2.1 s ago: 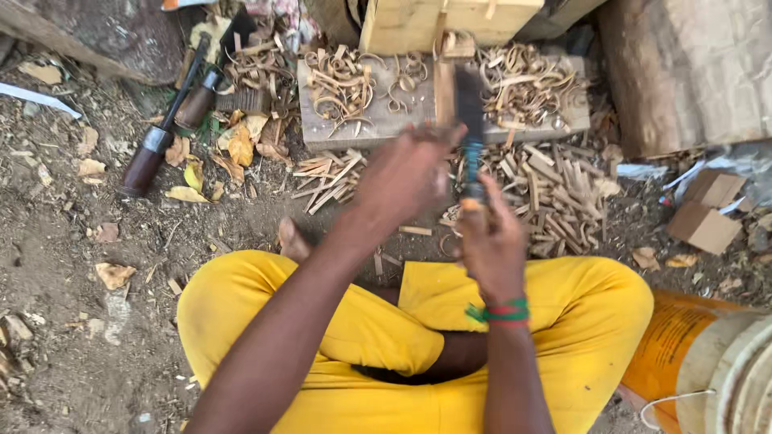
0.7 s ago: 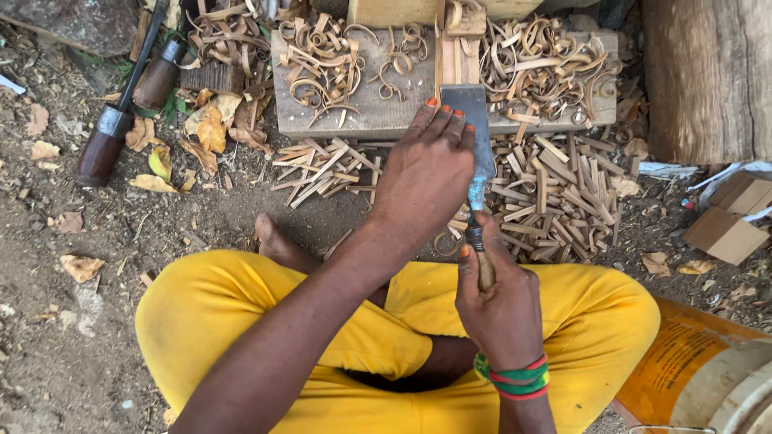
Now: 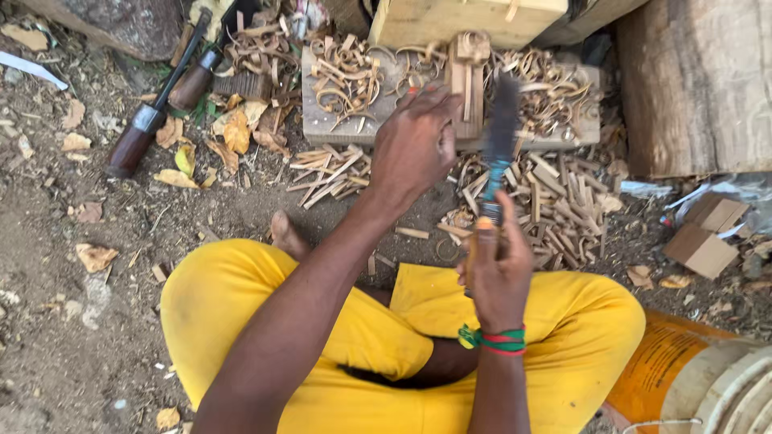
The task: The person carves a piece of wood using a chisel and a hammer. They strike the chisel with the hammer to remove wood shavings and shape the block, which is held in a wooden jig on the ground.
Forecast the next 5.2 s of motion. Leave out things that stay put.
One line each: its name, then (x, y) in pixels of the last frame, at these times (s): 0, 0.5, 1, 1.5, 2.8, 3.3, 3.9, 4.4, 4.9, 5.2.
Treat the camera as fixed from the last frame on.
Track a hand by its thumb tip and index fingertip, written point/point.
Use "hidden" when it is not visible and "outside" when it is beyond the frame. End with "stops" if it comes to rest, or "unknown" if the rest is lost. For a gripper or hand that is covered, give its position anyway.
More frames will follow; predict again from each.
wide chisel with blue neck and wooden handle: (495, 178) (503, 189) (506, 162) (509, 151) (480, 223) (473, 214) (479, 169) (524, 239) (542, 249) (654, 279)
thin wooden strip: (468, 92) (469, 88) (457, 85) (449, 82) (458, 88) (462, 86) hidden hidden hidden hidden
left hand: (441, 124)/(463, 94) (441, 136)/(461, 122) (445, 133)/(458, 126) (437, 139)/(459, 130) (421, 124)/(455, 116) (433, 130)/(463, 118) (427, 117)/(454, 87) (427, 112)/(439, 112) (360, 126)/(361, 122) (392, 147)/(402, 148)
right hand: (481, 222)/(494, 189) (493, 231)/(512, 202) (505, 218)/(514, 183) (516, 215)/(521, 178) (468, 276)/(487, 245) (458, 266)/(471, 226) (466, 229)/(483, 195) (510, 285)/(522, 259) (541, 299)/(551, 269) (596, 310)/(623, 291)

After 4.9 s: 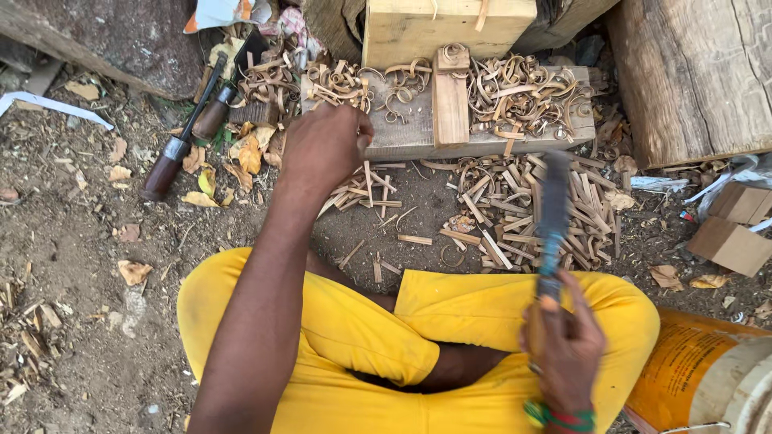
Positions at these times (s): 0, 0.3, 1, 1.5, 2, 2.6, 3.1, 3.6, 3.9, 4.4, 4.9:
wide chisel with blue neck and wooden handle: (550, 251) (674, 276) (646, 268) (648, 269) (647, 265) (644, 268) (648, 268) (656, 268) stops
thin wooden strip: hidden hidden hidden hidden hidden (488, 203) (497, 158) (444, 97) (450, 96) (467, 116) (485, 137)
left hand: (362, 143)/(363, 139) (392, 159)/(402, 160) (432, 196)/(446, 196) (447, 218)/(465, 216) (447, 214)/(470, 209) (478, 210)/(491, 175) (467, 164)/(472, 148) (415, 131)/(431, 119) (437, 130)/(448, 116) (438, 125)/(445, 124) (476, 161)/(480, 155)
right hand: (552, 301)/(563, 271) (613, 311)/(642, 291) (611, 299)/(628, 279) (605, 297)/(621, 278) (604, 295)/(623, 278) (604, 295)/(621, 277) (607, 296)/(618, 281) (614, 295)/(630, 282) stops

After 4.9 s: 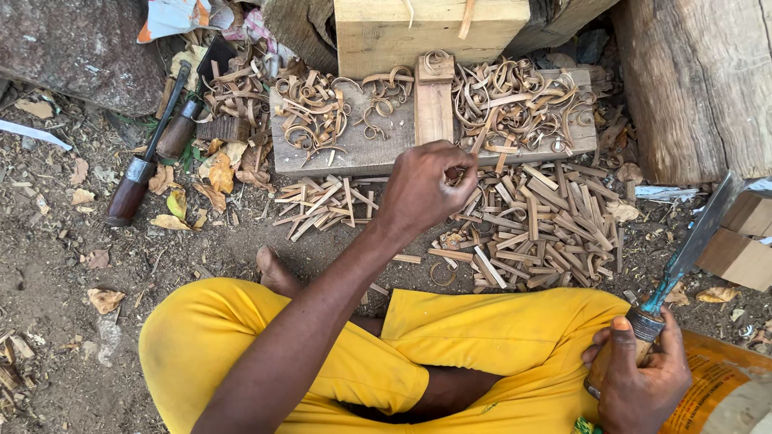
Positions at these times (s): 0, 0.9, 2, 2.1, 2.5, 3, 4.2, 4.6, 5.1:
wide chisel with blue neck and wooden handle: (662, 289) (595, 278) (454, 228) (455, 227) (453, 224) (446, 178) (467, 234) stops
thin wooden strip: (476, 146) (438, 99) (444, 98) (444, 98) (442, 102) hidden (446, 95) (441, 97) (437, 96)
left hand: (468, 170)/(473, 163) (413, 127)/(438, 117) (421, 144)/(447, 114) (418, 141)/(446, 113) (445, 199)/(447, 175) (449, 160)/(460, 140) (425, 141)/(449, 115) (416, 133)/(442, 112) (417, 134)/(441, 111)
right hand: (619, 317)/(634, 301) (549, 322)/(586, 286) (444, 288)/(462, 245) (447, 290)/(464, 246) (444, 284)/(456, 238) (442, 245)/(465, 200) (452, 290)/(470, 254) stops

